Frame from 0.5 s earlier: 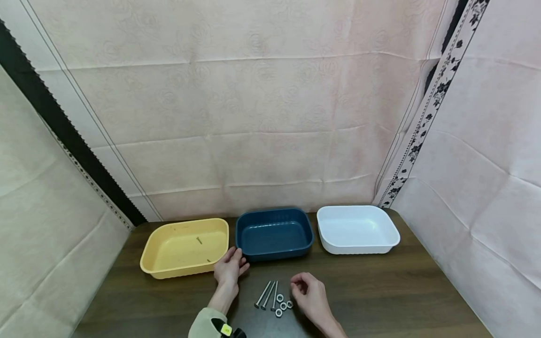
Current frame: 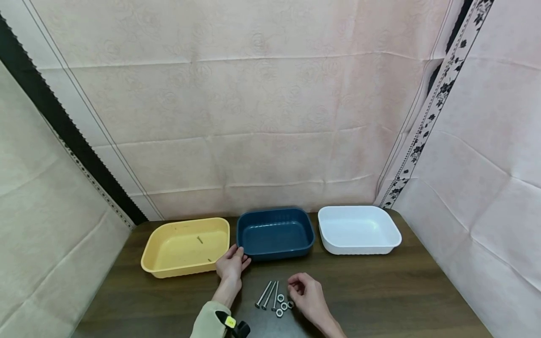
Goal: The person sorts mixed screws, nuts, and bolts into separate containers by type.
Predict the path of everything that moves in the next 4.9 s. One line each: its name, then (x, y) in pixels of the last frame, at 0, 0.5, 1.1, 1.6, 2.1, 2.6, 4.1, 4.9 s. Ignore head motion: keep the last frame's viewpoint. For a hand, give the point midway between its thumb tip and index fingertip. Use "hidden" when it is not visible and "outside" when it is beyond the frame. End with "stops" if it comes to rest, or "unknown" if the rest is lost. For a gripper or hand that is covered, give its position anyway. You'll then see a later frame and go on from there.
long silver bolt: (275, 297) (275, 297) (275, 297) (275, 298) (273, 299) (274, 299) (283, 250) (282, 239)
right hand: (287, 286) (281, 284) (275, 286) (273, 288) (273, 291) (277, 291) (288, 253) (287, 241)

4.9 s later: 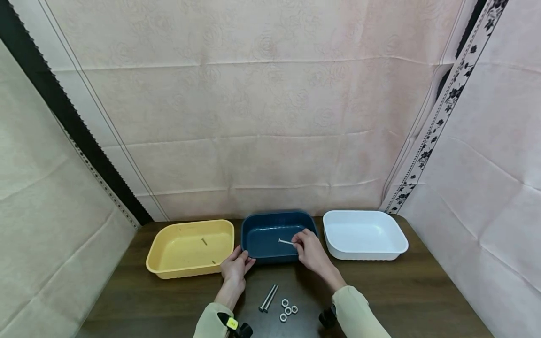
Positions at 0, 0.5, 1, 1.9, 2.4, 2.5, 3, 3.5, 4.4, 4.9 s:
long silver bolt: (287, 242) (286, 240) (284, 244) (281, 253) stops
long silver bolt: (268, 298) (268, 298) (268, 298) (268, 298) (268, 298) (268, 298) (268, 298) (267, 300) (265, 295) (265, 275)
right hand: (292, 244) (292, 242) (290, 242) (278, 272) (273, 285) (273, 286) (271, 291) (273, 293) stops

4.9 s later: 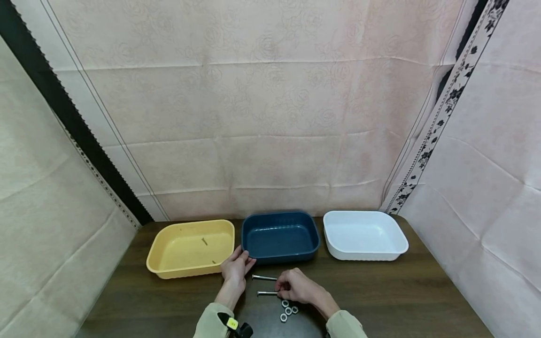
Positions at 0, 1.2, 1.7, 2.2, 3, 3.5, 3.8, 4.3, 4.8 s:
long silver bolt: (268, 294) (276, 271) (278, 263) (280, 250) (280, 243) (283, 240) stops
right hand: (276, 294) (284, 276) (285, 267) (288, 256) (286, 247) (284, 244) (285, 242) (281, 268) (275, 275)

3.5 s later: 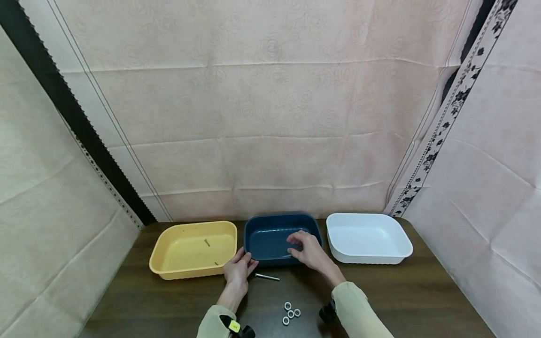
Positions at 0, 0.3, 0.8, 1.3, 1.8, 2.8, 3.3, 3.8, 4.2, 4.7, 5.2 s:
long silver bolt: (268, 277) (268, 277) (268, 277) (268, 277) (268, 277) (267, 277) (270, 280) (273, 279) (277, 270) (281, 256) (282, 250)
right hand: (286, 246) (288, 244) (283, 270) (277, 277) (274, 277) (271, 278) (276, 282) (279, 281) (283, 273) (287, 260) (288, 253)

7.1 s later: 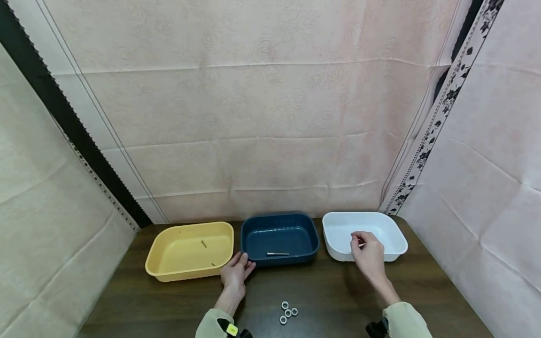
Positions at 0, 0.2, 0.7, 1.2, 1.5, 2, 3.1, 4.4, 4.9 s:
left hand: (242, 253) (243, 258) (252, 285) (268, 305) (270, 308) (272, 310) (284, 317) (289, 320) (287, 310)
right hand: (351, 236) (362, 238) (390, 236) (409, 242) (413, 244) (403, 244) stops

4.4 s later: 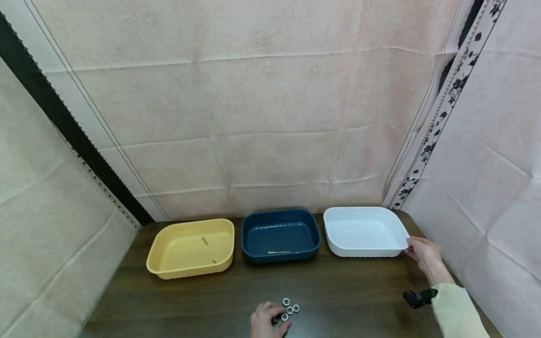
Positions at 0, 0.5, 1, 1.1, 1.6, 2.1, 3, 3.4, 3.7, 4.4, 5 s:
silver hex nut: (285, 317) (284, 310) (292, 273) (297, 268) (311, 252) (327, 240) (339, 236) hidden hidden hidden hidden
left hand: (289, 318) (286, 308) (294, 273) (299, 267) (313, 251) (328, 239) (341, 233) (343, 230) (336, 229) (304, 246) (286, 268)

